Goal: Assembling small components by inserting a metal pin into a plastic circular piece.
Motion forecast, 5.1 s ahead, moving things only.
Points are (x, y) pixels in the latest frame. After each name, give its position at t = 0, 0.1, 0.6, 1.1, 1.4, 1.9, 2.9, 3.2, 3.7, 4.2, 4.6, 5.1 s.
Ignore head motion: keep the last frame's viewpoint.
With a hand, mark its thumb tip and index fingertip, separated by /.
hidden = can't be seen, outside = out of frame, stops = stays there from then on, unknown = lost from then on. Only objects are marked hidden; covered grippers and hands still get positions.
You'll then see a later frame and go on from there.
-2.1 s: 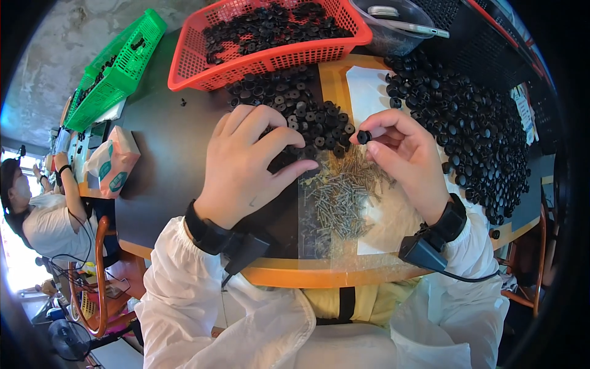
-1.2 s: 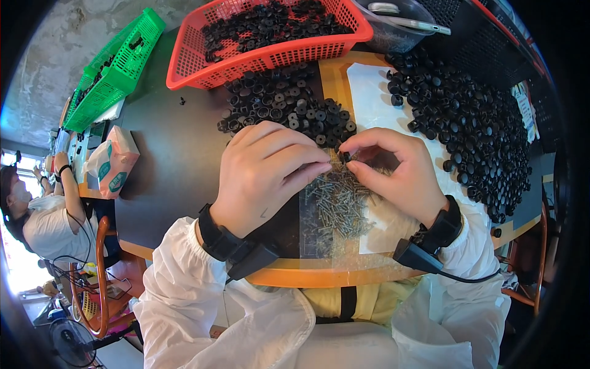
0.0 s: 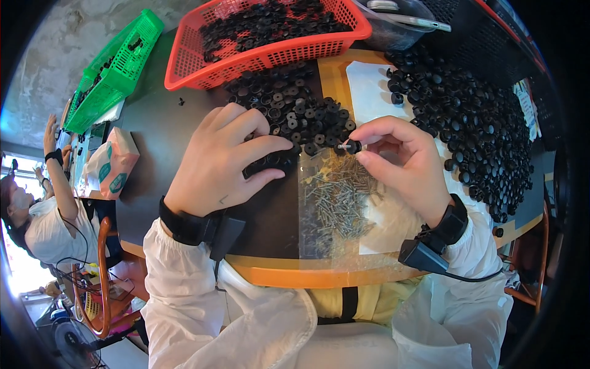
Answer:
black plastic cap: (353, 147) (351, 149) (347, 153) (342, 165) (341, 167) (339, 166) (345, 186) (342, 193) (342, 195) (344, 199) stops
small metal pin: (342, 147) (340, 150) (338, 152) (335, 164) (336, 166) (333, 167) hidden hidden hidden hidden hidden hidden
black round plastic socket: hidden hidden hidden (322, 164) (327, 168) (325, 168) (332, 186) (330, 194) (332, 197) (334, 201) stops
left hand: (273, 176)/(275, 150) (274, 175)/(277, 150) (272, 169)/(270, 149) (318, 179)/(322, 152) (319, 182)/(326, 152) (322, 181)/(322, 155) (331, 201)/(329, 168) (325, 207)/(333, 177) (324, 203)/(338, 182) (323, 207)/(340, 183) (329, 209)/(344, 188) (326, 199)/(346, 185)
right hand: (360, 159)/(354, 138) (358, 162)/(353, 141) (354, 167)/(347, 147) (349, 177)/(345, 155) (349, 177)/(344, 155) (348, 180)/(343, 156) (346, 190)/(340, 168) (346, 199)/(327, 168) (347, 198)/(331, 179) (351, 198)/(334, 181) (355, 199)/(336, 181) (348, 203)/(329, 183)

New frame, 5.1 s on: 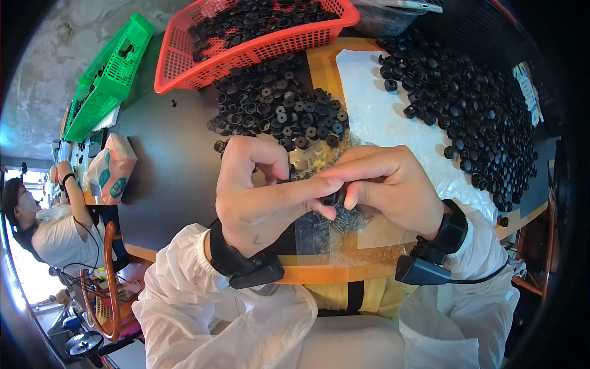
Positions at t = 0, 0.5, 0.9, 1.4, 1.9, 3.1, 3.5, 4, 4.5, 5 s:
black plastic cap: (340, 196) (341, 203) (341, 203) (340, 193) (338, 203) (340, 189) (334, 186) (335, 184) (337, 194) (343, 196)
black round plastic socket: (329, 199) (328, 206) (328, 204) (327, 198) (328, 205) (328, 192) (324, 188) (325, 187) (328, 197) (335, 195)
left hand: (319, 194)/(336, 180) (320, 212)/(333, 188) (316, 204)/(332, 183) (319, 199)/(329, 177) (320, 198)/(335, 185) (320, 197)/(334, 177) (312, 190)/(333, 173) (320, 188)/(334, 168) (321, 194)/(333, 175) (335, 196)/(344, 173)
right hand: (342, 197)/(320, 178) (341, 204)/(317, 185) (340, 199)/(318, 182) (341, 192)/(317, 179) (343, 200)/(319, 186) (339, 188)/(320, 172) (338, 187)/(316, 168) (337, 185)/(317, 166) (337, 190)/(316, 175) (342, 204)/(322, 185)

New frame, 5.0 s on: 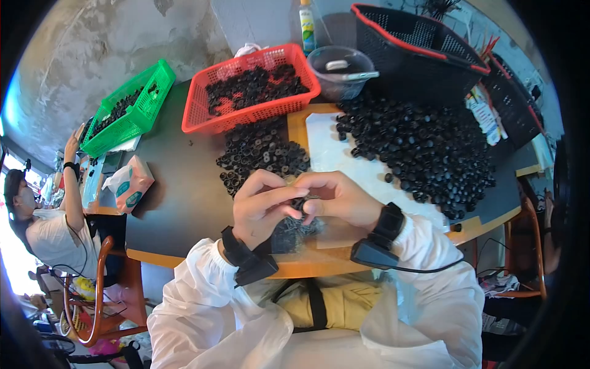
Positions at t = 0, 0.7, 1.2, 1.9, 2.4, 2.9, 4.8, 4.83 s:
black plastic cap: hidden hidden hidden hidden (310, 157) (311, 163) (311, 178) (310, 178)
left hand: (299, 207)/(301, 187) (236, 162)/(240, 154) (211, 146)/(209, 137) (203, 141)/(215, 126) (282, 173)/(284, 163) (279, 189)/(282, 184) (298, 184)/(300, 159) (298, 185)/(300, 159)
right hand: (301, 207)/(289, 197) (408, 106)/(415, 93) (355, 120)/(361, 92) (321, 160)/(311, 144) (316, 163)/(313, 153) (316, 169)/(313, 156) (313, 188)/(308, 156) (313, 187)/(307, 156)

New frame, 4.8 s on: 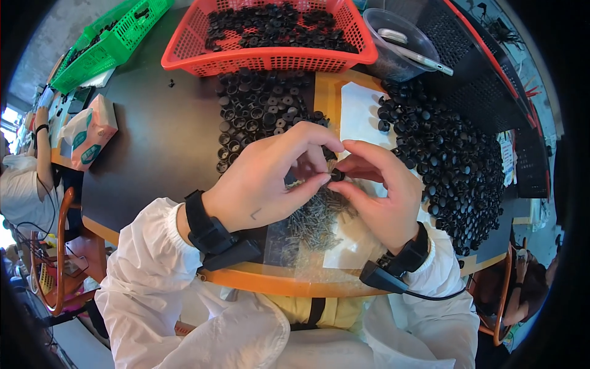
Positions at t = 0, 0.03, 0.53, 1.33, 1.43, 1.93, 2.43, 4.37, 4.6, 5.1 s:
black plastic cap: (336, 174) (337, 175) (341, 175) (351, 162) (343, 170) (338, 174) (338, 174) (339, 184) (337, 190) hidden
small metal pin: (330, 173) (330, 174) (334, 176) (344, 165) (335, 170) (332, 173) (332, 175) hidden hidden hidden
black round plastic socket: hidden hidden hidden (301, 162) (313, 166) (325, 174) (325, 175) (330, 183) (328, 190) hidden
left hand: (318, 179)/(333, 147) (318, 179)/(333, 147) (328, 185)/(328, 125) (286, 169)/(289, 152) (300, 176)/(313, 155) (312, 186)/(326, 160) (310, 187)/(324, 162) (311, 188)/(332, 168) (311, 191)/(332, 173) (317, 211)/(323, 205)
right hand: (335, 187)/(342, 145) (335, 186)/(343, 144) (338, 191)/(344, 159) (348, 172)/(351, 146) (342, 183)/(344, 157) (336, 186)/(340, 165) (335, 189)/(341, 167) (338, 190)/(342, 161) (328, 204)/(325, 171) (334, 211)/(321, 195)

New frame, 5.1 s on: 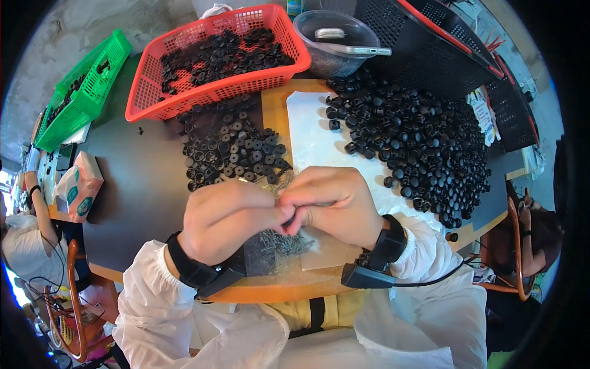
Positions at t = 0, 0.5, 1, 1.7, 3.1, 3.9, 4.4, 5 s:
black plastic cap: hidden (330, 124) (286, 152) (285, 170) (292, 174) (288, 181) (269, 215) (274, 198)
small metal pin: hidden hidden hidden (274, 172) (283, 176) (281, 185) (276, 191) (269, 199)
black round plastic socket: hidden hidden hidden hidden hidden (214, 203) (255, 196) (262, 200)
left hand: (279, 221)/(279, 215) (235, 159)/(239, 151) (254, 208)/(256, 198) (262, 179)/(263, 169) (233, 207)/(237, 187) (207, 211)/(207, 196) (248, 212)/(251, 188) (256, 215)/(260, 187)
right hand: (296, 217)/(277, 206) (338, 129)/(332, 104) (294, 156)/(291, 142) (287, 184)/(283, 160) (291, 186)/(290, 163) (288, 195)/(286, 175) (271, 229)/(263, 207) (275, 211)/(274, 189)

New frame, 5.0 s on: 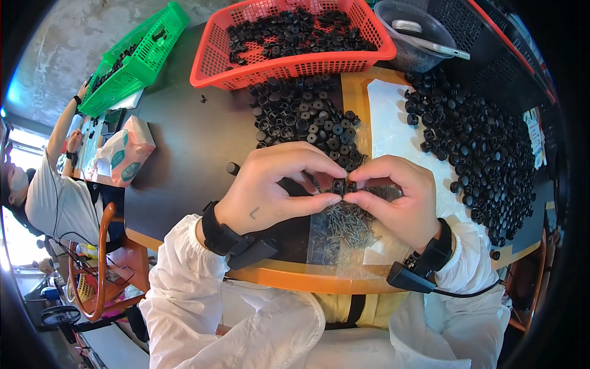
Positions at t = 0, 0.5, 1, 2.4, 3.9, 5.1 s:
black plastic cap: (351, 186) (354, 186) (358, 191) (361, 214) hidden hidden
black round plastic socket: (338, 186) (341, 189) (347, 190) (353, 215) hidden hidden
black plastic cap: hidden hidden hidden hidden (351, 161) (342, 179)
left hand: (329, 201)/(339, 173) (331, 202)/(340, 175) (336, 205)/(345, 176) (352, 207)/(342, 205) (312, 212)/(316, 204) (323, 192)/(329, 170)
right hand: (349, 200)/(353, 176) (349, 201)/(356, 175) (350, 207)/(365, 185) (356, 220)/(348, 207) (358, 171)/(359, 155) (346, 193)/(344, 173)

